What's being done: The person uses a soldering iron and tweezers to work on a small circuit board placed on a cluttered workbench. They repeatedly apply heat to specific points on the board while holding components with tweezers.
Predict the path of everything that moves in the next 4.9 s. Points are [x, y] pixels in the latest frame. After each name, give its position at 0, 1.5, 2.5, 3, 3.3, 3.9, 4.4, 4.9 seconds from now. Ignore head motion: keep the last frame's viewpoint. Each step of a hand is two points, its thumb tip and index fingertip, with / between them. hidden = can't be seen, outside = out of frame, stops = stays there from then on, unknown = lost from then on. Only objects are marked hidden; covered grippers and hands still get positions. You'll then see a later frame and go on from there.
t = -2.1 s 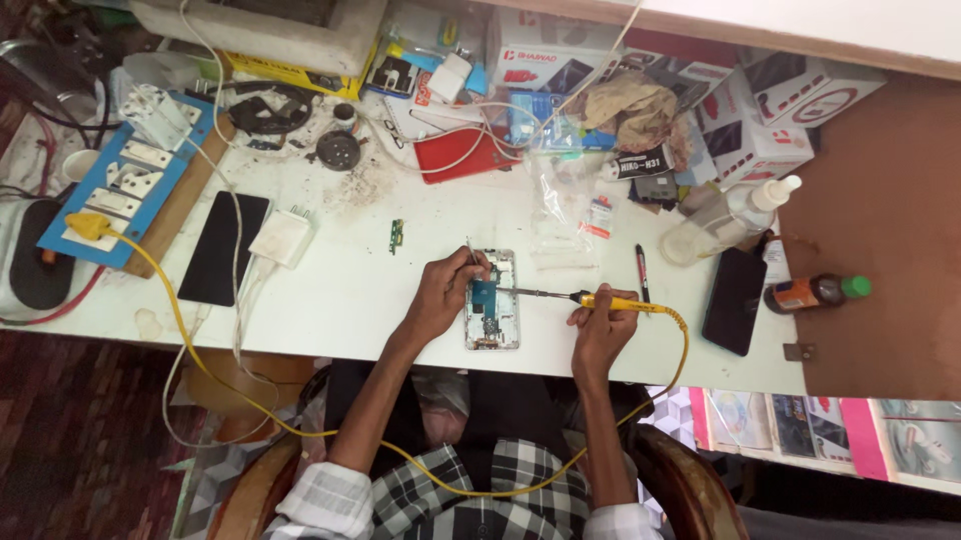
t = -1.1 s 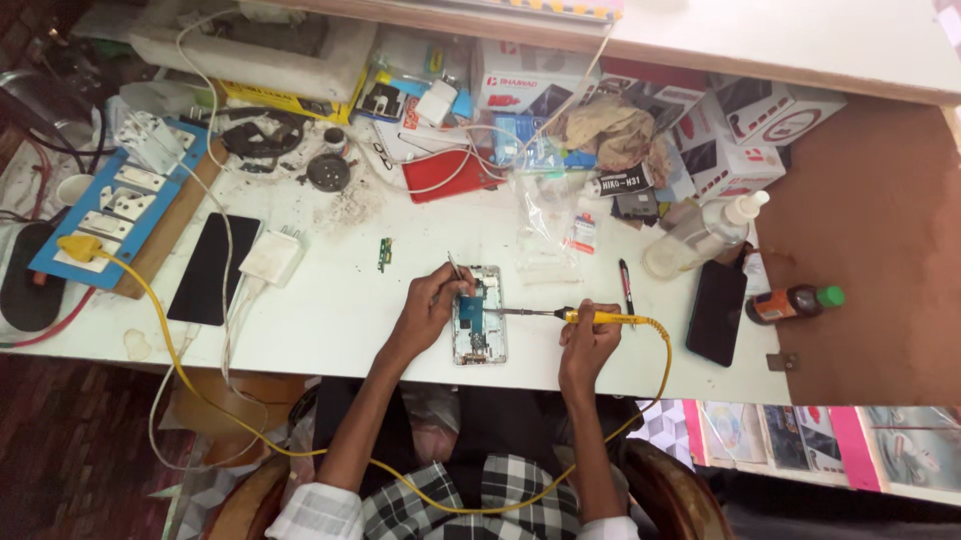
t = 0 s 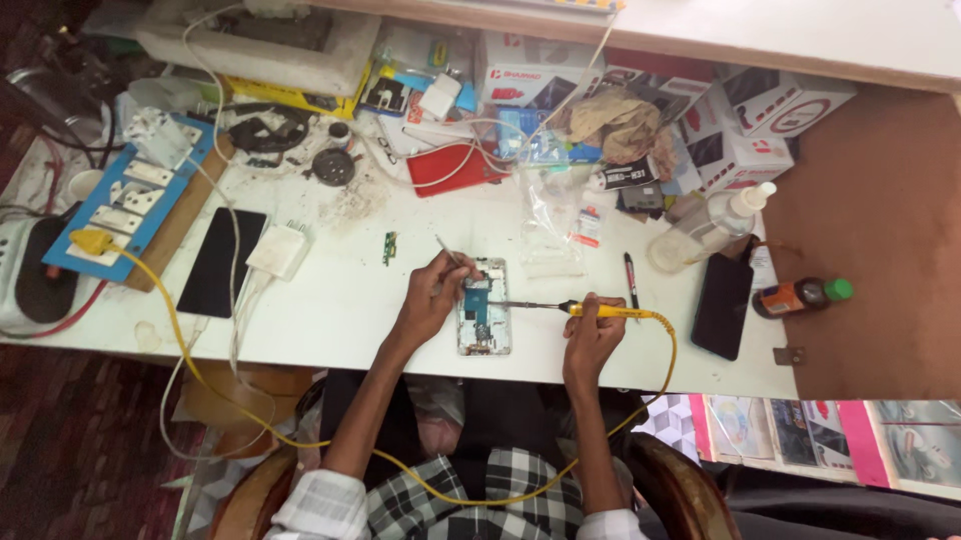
yellow soldering iron: [574, 307] [573, 309] [575, 312] [576, 310] [580, 311] [592, 304] [592, 303] [591, 295]
metal tweezers: [453, 256] [472, 265] [463, 263] [464, 264] [465, 266] [481, 262] [484, 259] [488, 254]
right hand: [592, 294]/[592, 305] [592, 296]/[591, 307] [595, 296]/[594, 309] [595, 295]/[593, 308] [595, 297]/[598, 307] [605, 290]/[607, 300] [610, 287]/[609, 298] [608, 280]/[606, 291]

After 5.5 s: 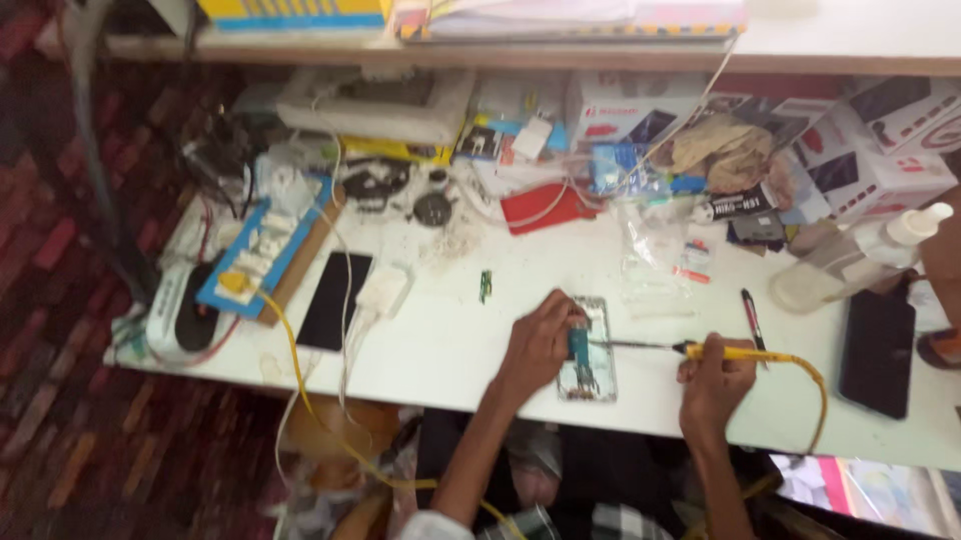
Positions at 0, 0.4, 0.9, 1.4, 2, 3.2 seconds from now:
yellow soldering iron: [692, 349] [688, 346] [694, 352] [691, 353] [688, 356] [808, 397]
right hand: [711, 327]/[710, 340] [709, 330]/[710, 343] [715, 335]/[716, 348] [712, 334]/[713, 348] [709, 333]/[712, 350] [860, 412]/[845, 421]

